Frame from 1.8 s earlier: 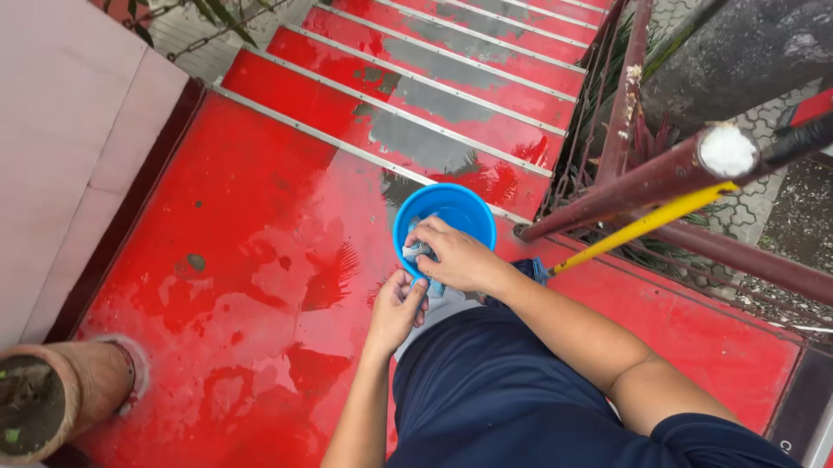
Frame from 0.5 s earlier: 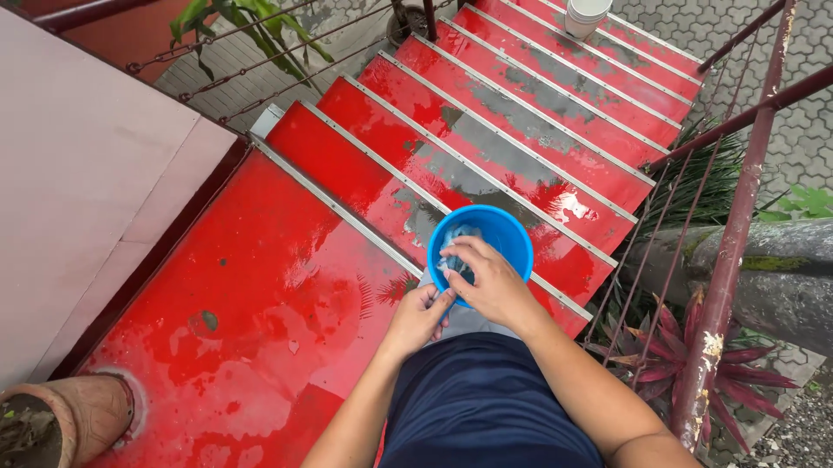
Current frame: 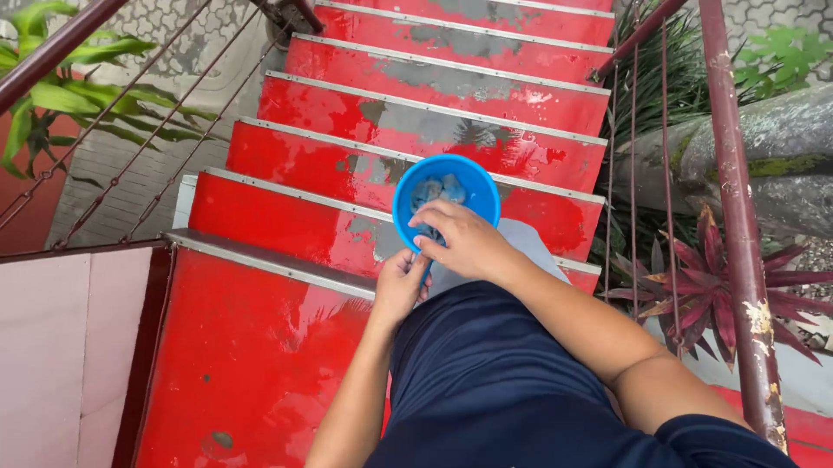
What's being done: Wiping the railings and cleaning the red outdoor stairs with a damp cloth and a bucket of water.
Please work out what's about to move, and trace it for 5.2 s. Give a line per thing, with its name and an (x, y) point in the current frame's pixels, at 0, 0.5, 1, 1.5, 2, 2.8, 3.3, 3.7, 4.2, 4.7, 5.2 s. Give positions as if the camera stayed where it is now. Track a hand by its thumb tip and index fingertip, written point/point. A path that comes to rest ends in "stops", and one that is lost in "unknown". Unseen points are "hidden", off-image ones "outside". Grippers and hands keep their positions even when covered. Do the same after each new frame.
blue plastic water dipper: (446, 205) (511, 97) (578, 17) outside outside outside outside outside outside outside outside
blue and white cloth: (437, 194) (497, 97) (565, 21) outside outside outside outside outside outside outside outside
left hand: (430, 249)/(430, 267) (490, 139)/(486, 157) (557, 68)/(560, 72) (538, 26)/(543, 31) outside outside outside outside outside outside outside
right hand: (420, 244)/(415, 225) (511, 108)/(509, 97) (609, 1)/outside outside outside outside outside outside outside outside outside

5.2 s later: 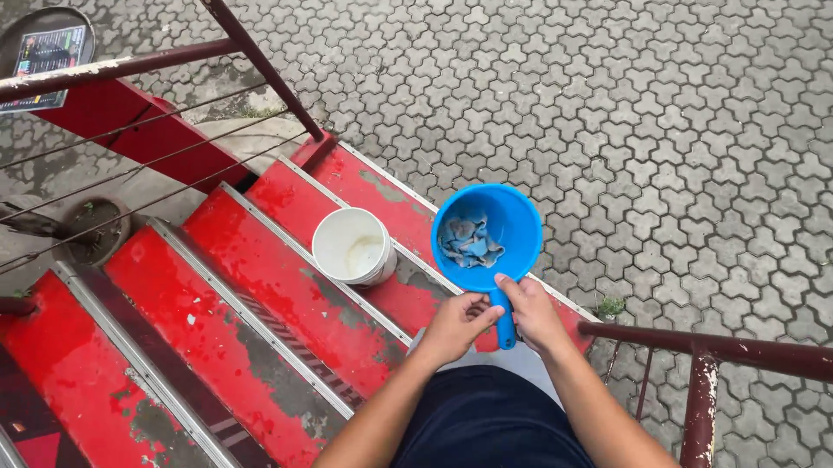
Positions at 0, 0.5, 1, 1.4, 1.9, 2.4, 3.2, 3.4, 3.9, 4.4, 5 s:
blue plastic water dipper: (487, 237) (516, 231) (520, 196) (461, 157) (377, 169) (334, 159) (378, 195) (382, 197) (372, 199) (354, 231) (360, 254)
blue and white cloth: (470, 242) (506, 237) (515, 201) (460, 168) (382, 176) (342, 164) (387, 196) (389, 197) (380, 199) (355, 230) (364, 239)
white plastic bucket: (354, 247) (354, 247) (354, 247) (354, 247) (354, 247) (354, 247) (354, 247) (354, 247) (354, 247) (354, 247) (353, 229)
left hand: (500, 311)/(501, 312) (548, 285)/(540, 301) (517, 245)/(519, 245) (460, 192)/(461, 191) (399, 195)/(403, 195) (361, 170)/(367, 170) (426, 228)/(419, 229) (430, 234)/(423, 236) (420, 235)/(412, 241) (382, 259)/(371, 259) (361, 251)/(360, 263)
right hand: (502, 276)/(491, 284) (539, 253)/(531, 270) (542, 217)/(540, 240) (481, 172)/(492, 183) (411, 169)/(417, 173) (365, 147)/(372, 150) (409, 179)/(414, 183) (415, 182)/(418, 187) (399, 184)/(405, 187) (372, 217)/(374, 218) (372, 238)/(368, 243)

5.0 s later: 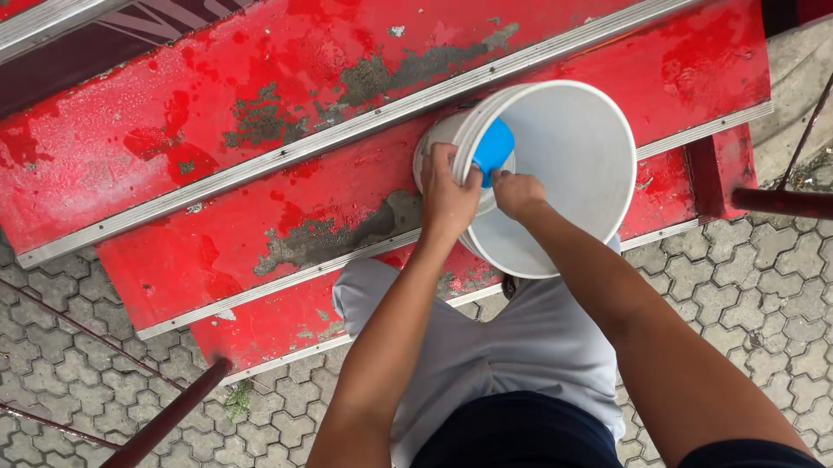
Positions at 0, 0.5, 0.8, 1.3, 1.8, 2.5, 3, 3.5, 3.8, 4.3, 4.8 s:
blue plastic water dipper: (492, 147) (501, 153) (484, 176) (515, 191) (277, 394) outside outside outside outside outside outside
blue and white cloth: (500, 184) (485, 185) (477, 185) (511, 202) (268, 411) outside outside outside outside outside outside
white plastic bucket: (534, 175) (559, 160) (549, 173) (503, 159) stops
left hand: (475, 167)/(452, 148) (499, 126)/(485, 108) (485, 145)/(479, 123) (407, 235)/(400, 206) outside outside outside outside outside outside outside
right hand: (504, 185)/(502, 171) (495, 199)/(493, 196) (495, 194)/(507, 196) (549, 272)/(548, 274) outside outside outside outside outside outside outside

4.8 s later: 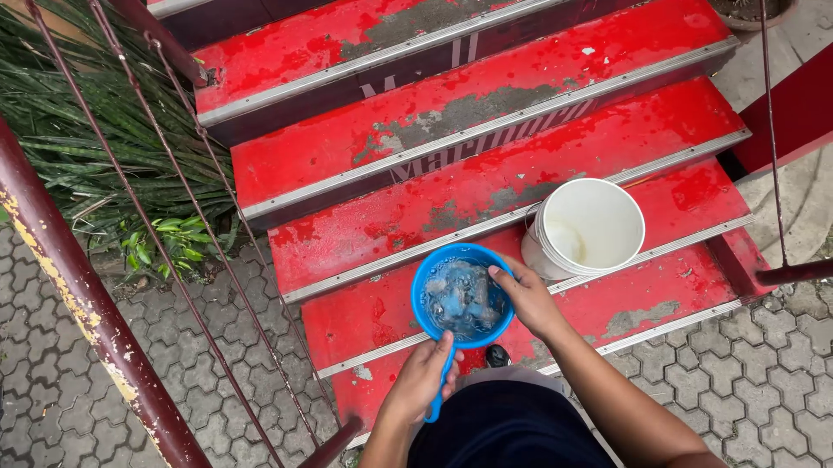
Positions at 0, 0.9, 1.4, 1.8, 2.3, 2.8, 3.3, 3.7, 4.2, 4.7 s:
blue plastic water dipper: (463, 295) (469, 164) (505, 34) outside outside outside outside outside outside outside
blue and white cloth: (461, 295) (458, 148) (488, 33) outside outside outside outside outside outside outside
left hand: (448, 333)/(459, 360) (449, 197)/(448, 222) (486, 66)/(483, 94) outside outside outside outside outside outside outside
right hand: (491, 273)/(480, 265) (454, 179)/(455, 152) (481, 56)/(501, 18) outside outside outside outside outside outside outside

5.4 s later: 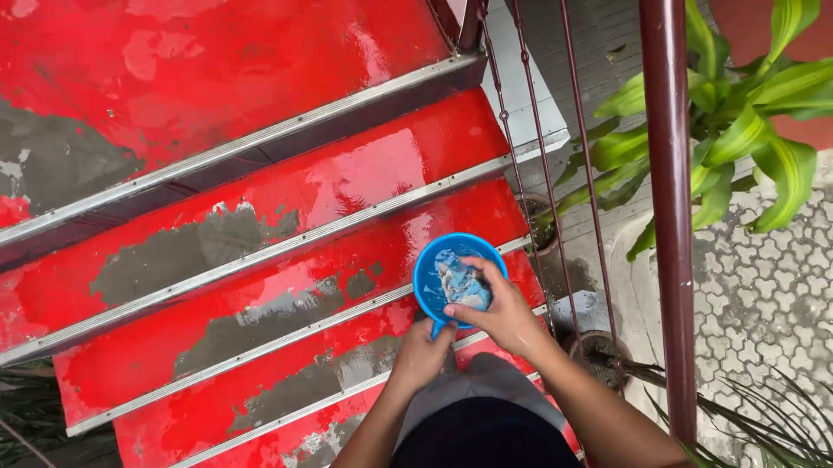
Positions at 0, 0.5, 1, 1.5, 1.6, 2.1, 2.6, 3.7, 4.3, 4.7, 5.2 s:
blue plastic water dipper: (459, 281) (484, 186) (505, 116) (487, 11) outside outside outside (469, 58) (483, 73) (496, 77) (509, 92)
blue and white cloth: (462, 281) (510, 167) (558, 48) outside outside outside outside outside outside (560, 71) (567, 74)
left hand: (454, 322)/(452, 339) (475, 229)/(471, 249) (496, 157)/(495, 178) (476, 55)/(477, 68) (469, 28)/(468, 45) outside (458, 23)/(460, 39) (465, 96)/(468, 110) (480, 113)/(482, 127) (490, 118)/(493, 132) (502, 131)/(501, 145)
right hand: (448, 312)/(454, 265) (506, 178)/(502, 163) (545, 57)/(551, 34) outside outside outside outside (543, 3)/outside outside (557, 75)/(573, 57) (569, 80)/(578, 75)

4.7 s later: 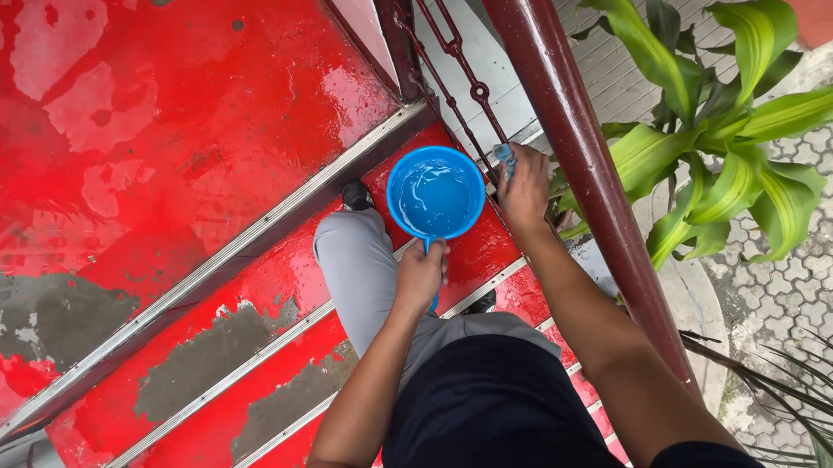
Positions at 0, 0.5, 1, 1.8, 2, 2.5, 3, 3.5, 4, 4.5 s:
blue plastic water dipper: (436, 192) (455, 201) (465, 213) (478, 217) (480, 217) (485, 234) (498, 246) (491, 250) (484, 257) (483, 273)
blue and white cloth: (505, 157) (512, 165) (509, 159) (517, 173) (516, 172) (521, 186) (536, 212) (528, 230) (539, 235) (540, 229)
left hand: (440, 239)/(447, 250) (456, 247)/(460, 258) (466, 257)/(470, 268) (475, 265)/(478, 276) (480, 264)/(482, 276) (486, 282)/(485, 292) (494, 291)/(494, 302) (483, 289)/(483, 302) (473, 297)/(472, 309) (472, 314)/(472, 329)
right hand: (503, 161)/(516, 142) (515, 177)/(525, 159) (507, 166)/(521, 156) (535, 161)/(525, 191) (538, 170)/(530, 177) (527, 196)/(536, 186) (547, 223)/(550, 220) (542, 232)/(557, 225) (558, 232)/(564, 219) (556, 234)/(557, 234)

